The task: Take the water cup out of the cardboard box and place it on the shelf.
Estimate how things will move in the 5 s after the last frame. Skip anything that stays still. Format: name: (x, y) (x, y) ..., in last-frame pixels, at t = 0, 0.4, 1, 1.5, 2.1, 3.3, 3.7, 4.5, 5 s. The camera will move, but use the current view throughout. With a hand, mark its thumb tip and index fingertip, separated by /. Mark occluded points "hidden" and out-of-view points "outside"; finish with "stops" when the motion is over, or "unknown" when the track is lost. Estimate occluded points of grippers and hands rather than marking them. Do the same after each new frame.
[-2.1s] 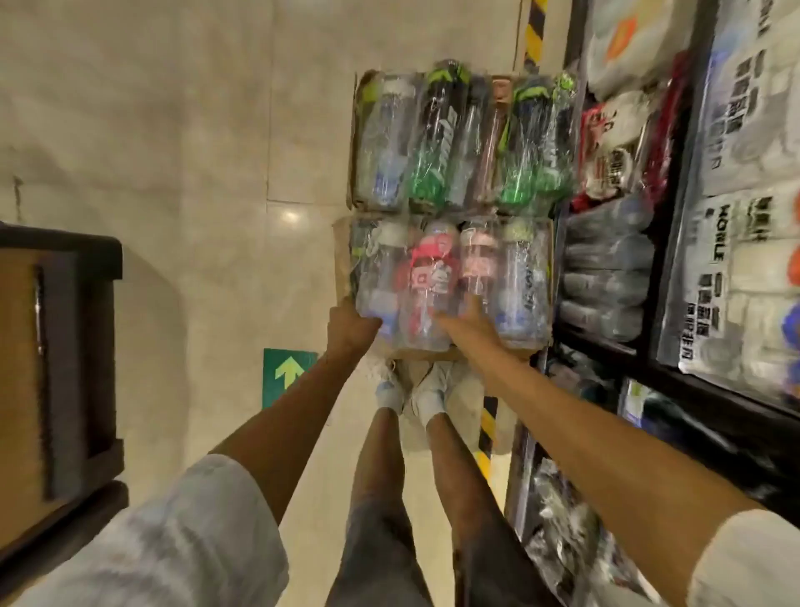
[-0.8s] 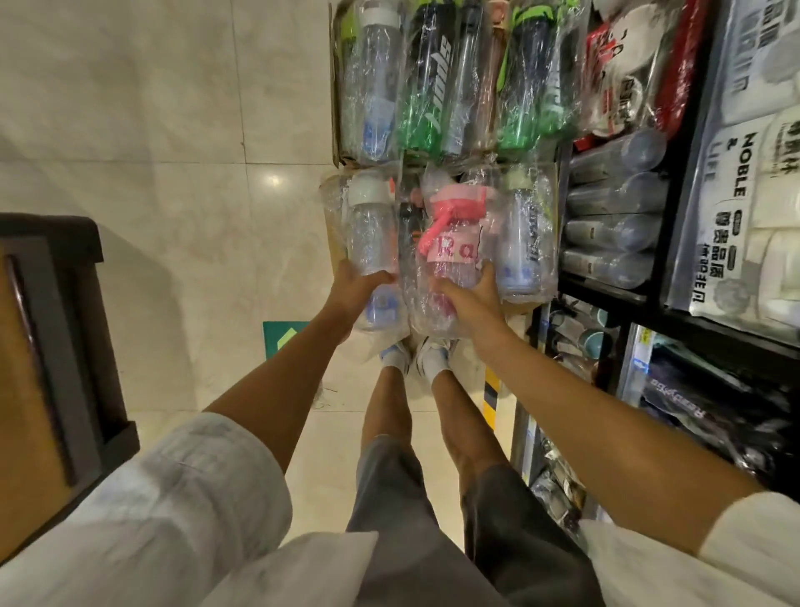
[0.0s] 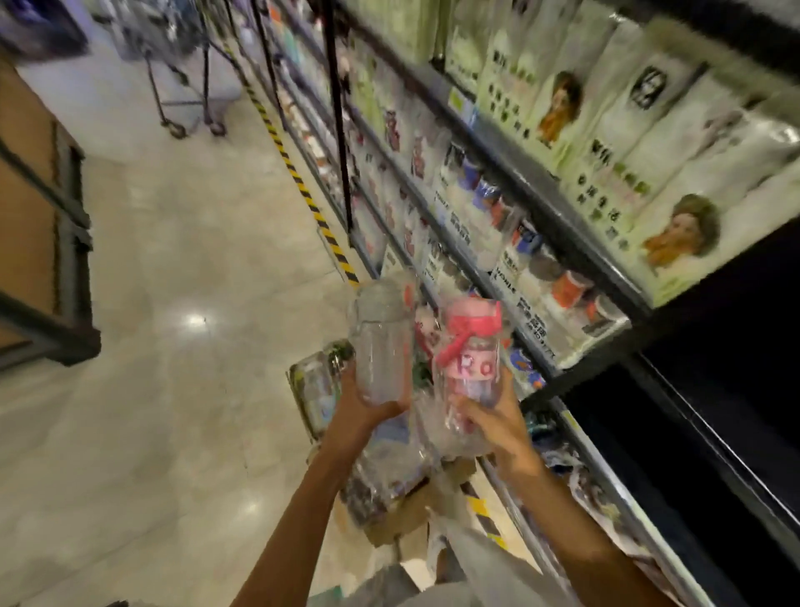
clear bottle with pale cream lid: (381, 354) (522, 361) outside outside outside outside outside stops
bright pink bottle with 'Ra' label: (471, 370) (651, 423) hidden hidden outside outside outside stops
left hand: (415, 400)/(366, 357) (546, 433)/(519, 365) outside outside outside outside outside (481, 483)/(456, 444) (330, 492)/(320, 487)
right hand: (451, 405)/(481, 362) (603, 449)/(658, 412) unknown

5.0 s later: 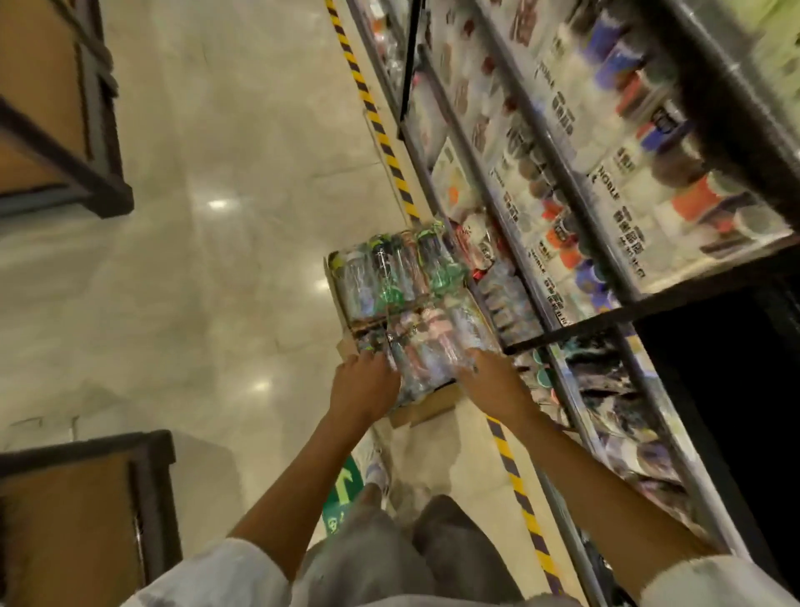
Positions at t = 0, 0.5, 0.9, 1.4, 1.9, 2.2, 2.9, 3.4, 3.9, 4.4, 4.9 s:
dark bottle with orange lettering: hidden (405, 351) (405, 351) (405, 350) (414, 348) (424, 328) (696, 366) hidden hidden hidden hidden
light pink bottle with bunny picture: (442, 337) (442, 337) (442, 337) (439, 335) (451, 340) (476, 319) (763, 415) outside hidden hidden hidden
left hand: (396, 369)/(382, 364) (416, 364)/(405, 369) (428, 357)/(407, 369) (422, 360)/(408, 371) (426, 368)/(409, 368) (434, 359)/(416, 341) (643, 411)/(660, 348) outside unknown
right hand: (453, 366)/(466, 352) (438, 347)/(450, 343) (432, 343)/(450, 332) (428, 346)/(448, 334) (442, 344)/(457, 343) (463, 323)/(477, 323) (722, 420)/(782, 411) outside unknown

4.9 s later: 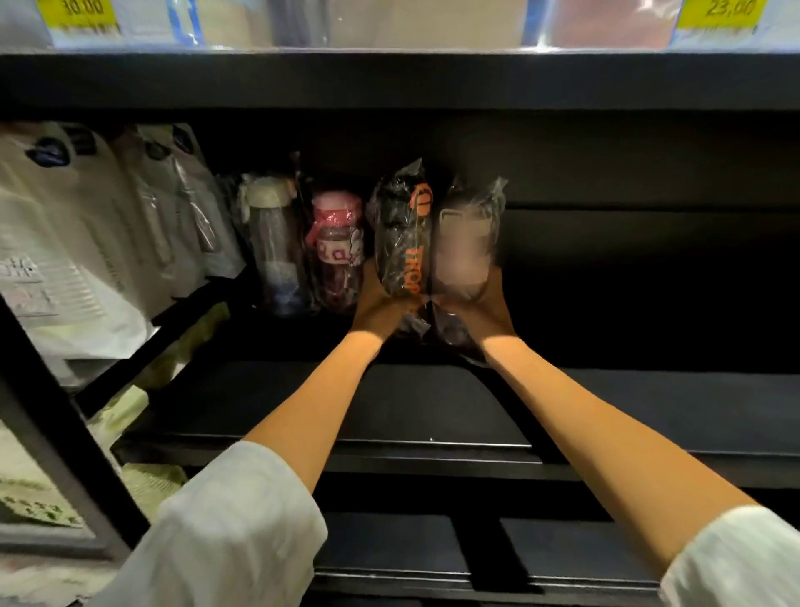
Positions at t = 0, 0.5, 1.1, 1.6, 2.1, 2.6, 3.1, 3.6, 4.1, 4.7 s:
light pink bottle with bunny picture: (462, 265) (458, 250) (456, 248) (456, 265) stops
left hand: (429, 303)/(388, 259) (442, 283)/(395, 244) (431, 289)/(387, 251) (393, 353)/(360, 347) outside outside outside outside outside outside
right hand: (431, 304)/(474, 266) (424, 283)/(467, 250) (427, 284)/(472, 254) (437, 367)/(468, 360) outside outside outside outside outside outside

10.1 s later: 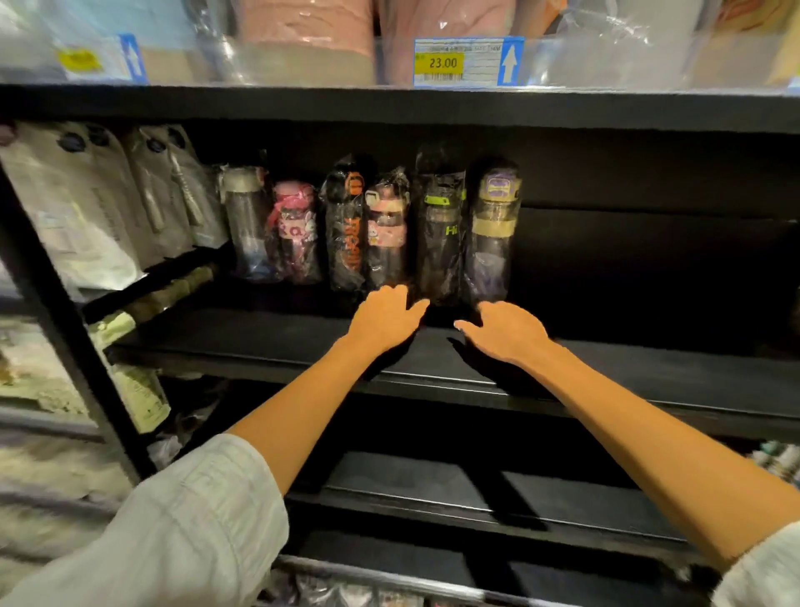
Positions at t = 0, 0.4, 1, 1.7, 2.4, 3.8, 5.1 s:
green bottle with bunny picture: hidden hidden hidden outside outside outside (415, 540)
tall clear bottle with olive lid: hidden hidden outside outside outside outside (535, 555)
left hand: (422, 300)/(400, 309) (281, 454)/(252, 422) outside outside outside outside (456, 581)/(434, 506)
right hand: (457, 319)/(485, 326) (319, 448)/(327, 401) outside outside outside outside (497, 602)/(535, 524)

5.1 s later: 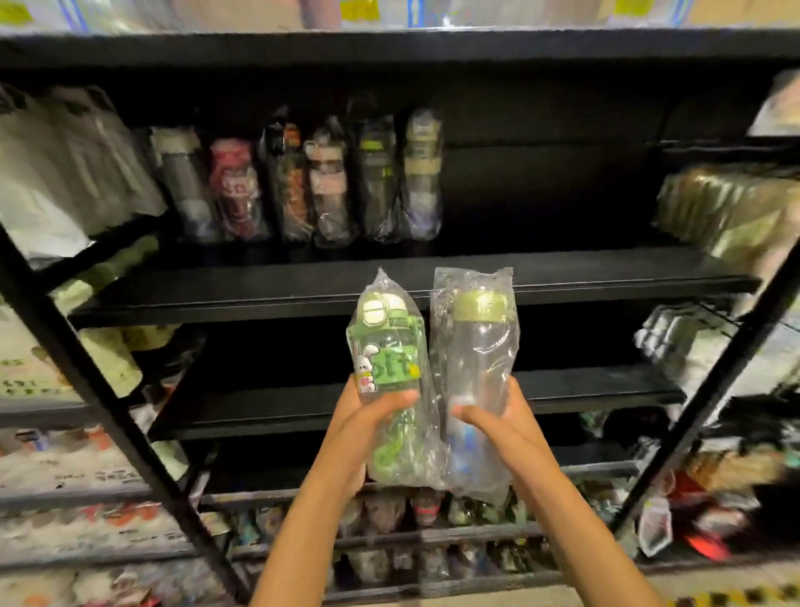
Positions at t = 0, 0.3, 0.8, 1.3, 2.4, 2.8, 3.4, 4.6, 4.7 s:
green bottle with bunny picture: (390, 382) (484, 298) (499, 194) (480, 193) (472, 179) (474, 179) (484, 179) hidden hidden
tall clear bottle with olive lid: (476, 382) (581, 311) (579, 198) (552, 180) (519, 175) (519, 176) (545, 166) hidden hidden
left hand: (423, 402)/(401, 368) (511, 313)/(483, 291) (533, 195)/(475, 196) (484, 214)/(465, 217) (487, 196)/(455, 184) (493, 198)/(452, 184) (478, 221)/(461, 222) outside outside
right hand: (452, 408)/(475, 367) (545, 332)/(564, 299) (551, 209)/(569, 194) (524, 213)/(537, 199) (497, 209)/(514, 188) (497, 211)/(514, 190) (532, 214)/(543, 226) outside outside

